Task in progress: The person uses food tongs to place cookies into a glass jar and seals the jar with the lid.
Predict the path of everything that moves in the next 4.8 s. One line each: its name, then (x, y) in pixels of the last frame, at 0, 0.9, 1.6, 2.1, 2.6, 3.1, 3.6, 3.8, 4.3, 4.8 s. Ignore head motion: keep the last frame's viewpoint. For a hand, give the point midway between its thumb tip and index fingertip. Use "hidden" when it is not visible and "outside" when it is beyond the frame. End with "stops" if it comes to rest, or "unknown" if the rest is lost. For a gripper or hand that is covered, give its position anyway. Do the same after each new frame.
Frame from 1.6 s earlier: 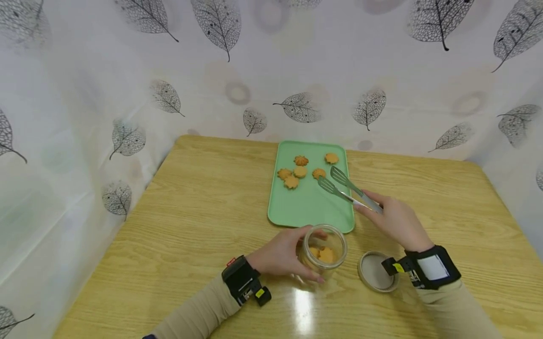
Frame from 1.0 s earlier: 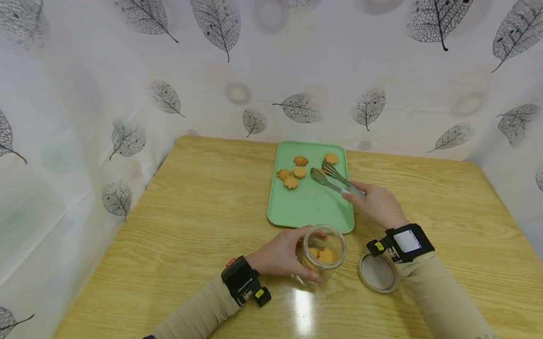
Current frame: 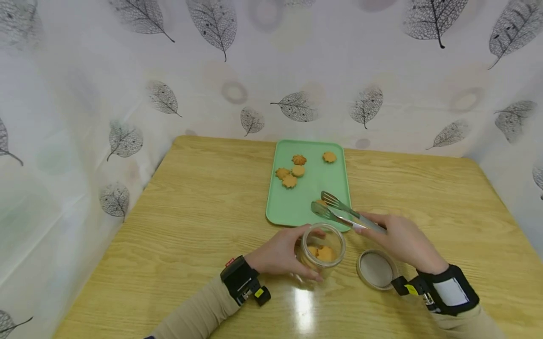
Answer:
metal food tongs: (355, 219) (382, 242) (380, 254) (378, 230) (359, 175) (351, 169) (351, 174) (352, 183) (366, 212) (390, 248)
golden flower-shaped cookie: (322, 203) (321, 221) (321, 237) hidden hidden hidden hidden hidden hidden hidden
golden flower-shaped cookie: (329, 157) (329, 157) (329, 157) (329, 157) (329, 157) (330, 157) (330, 160) (329, 168) (332, 189) (332, 226)
right hand: (357, 219) (389, 242) (390, 254) (387, 230) (365, 180) (353, 170) (354, 177) (356, 187) (372, 214) (399, 248)

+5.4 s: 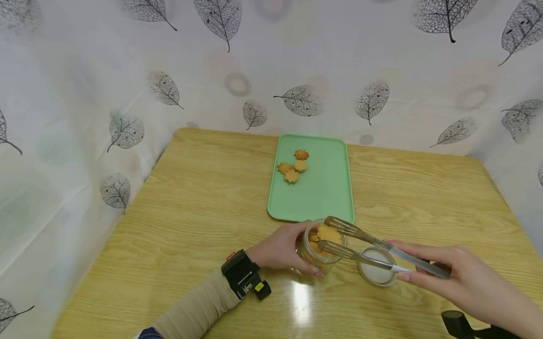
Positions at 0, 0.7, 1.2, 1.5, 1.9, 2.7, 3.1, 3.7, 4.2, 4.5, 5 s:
metal food tongs: (387, 255) (386, 220) (341, 199) (328, 193) (322, 191) (358, 214) (390, 248) (387, 260) (386, 261) (384, 255) (351, 205)
golden flower-shaped cookie: (328, 235) (317, 240) (317, 240) (317, 240) (317, 240) (317, 240) (317, 240) hidden hidden hidden hidden
golden flower-shaped cookie: (292, 176) (292, 176) (292, 176) (292, 176) (292, 175) (321, 189) (331, 223) (328, 236) hidden hidden hidden
right hand: (395, 257) (394, 224) (343, 199) (331, 195) (323, 192) (366, 217) (398, 250) (398, 262) (396, 261) (393, 254) (356, 206)

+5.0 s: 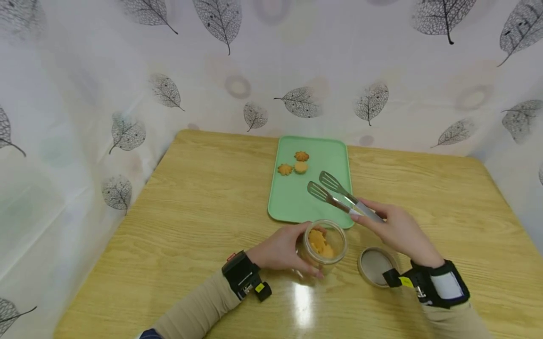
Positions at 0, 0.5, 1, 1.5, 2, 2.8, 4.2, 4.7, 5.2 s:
metal food tongs: (350, 205) (335, 190) (327, 181) (341, 198) (358, 219) (398, 262) (362, 203) (338, 180) (328, 170)
round golden cookie: (300, 168) (300, 168) (301, 165) (312, 178) (324, 197) (335, 235) (329, 252) stops
right hand: (356, 207) (337, 191) (329, 183) (343, 198) (362, 219) (409, 262) (366, 203) (339, 178) (328, 168)

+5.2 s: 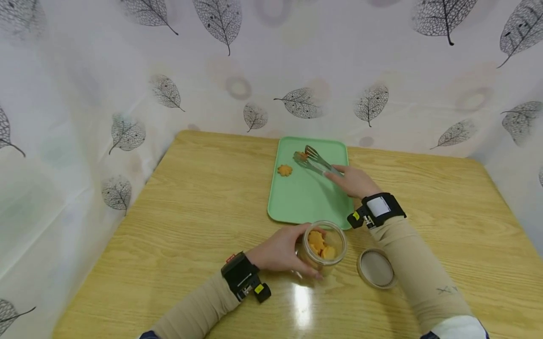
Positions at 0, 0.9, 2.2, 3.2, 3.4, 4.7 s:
metal food tongs: (327, 170) (358, 211) (402, 262) (338, 200) (325, 191) (339, 206)
browned flower-shaped cookie: (302, 156) (322, 193) (319, 237) stops
golden flower-shaped cookie: (285, 170) (285, 170) (285, 170) (285, 170) (285, 170) (308, 191)
right hand: (328, 169) (363, 212) (412, 261) (341, 199) (327, 189) (341, 206)

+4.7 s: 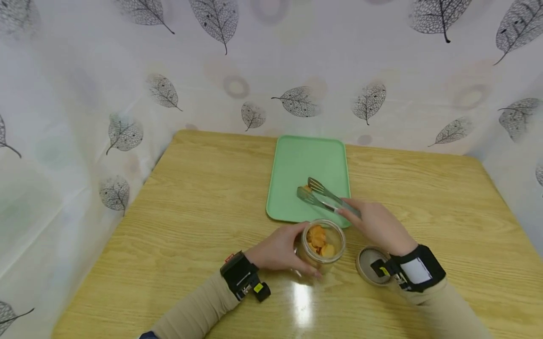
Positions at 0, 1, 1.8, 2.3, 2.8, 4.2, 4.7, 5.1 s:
metal food tongs: (337, 204) (405, 260) (407, 246) (407, 233) stops
round jar lid: (377, 266) (377, 266) (377, 266) (377, 266) (377, 266) (349, 233) (325, 236) (324, 238)
golden flower-shaped cookie: (306, 189) (333, 232) (329, 247) (329, 247) (329, 247) hidden hidden hidden
right hand: (339, 205) (414, 257) (416, 247) (413, 236) (408, 240) (353, 245) (324, 246) (309, 235)

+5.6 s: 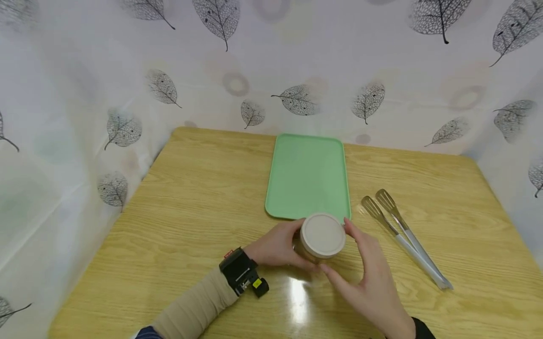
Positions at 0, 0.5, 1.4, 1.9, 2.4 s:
right hand: (333, 244) (309, 239) (310, 246) (306, 242) (304, 228)

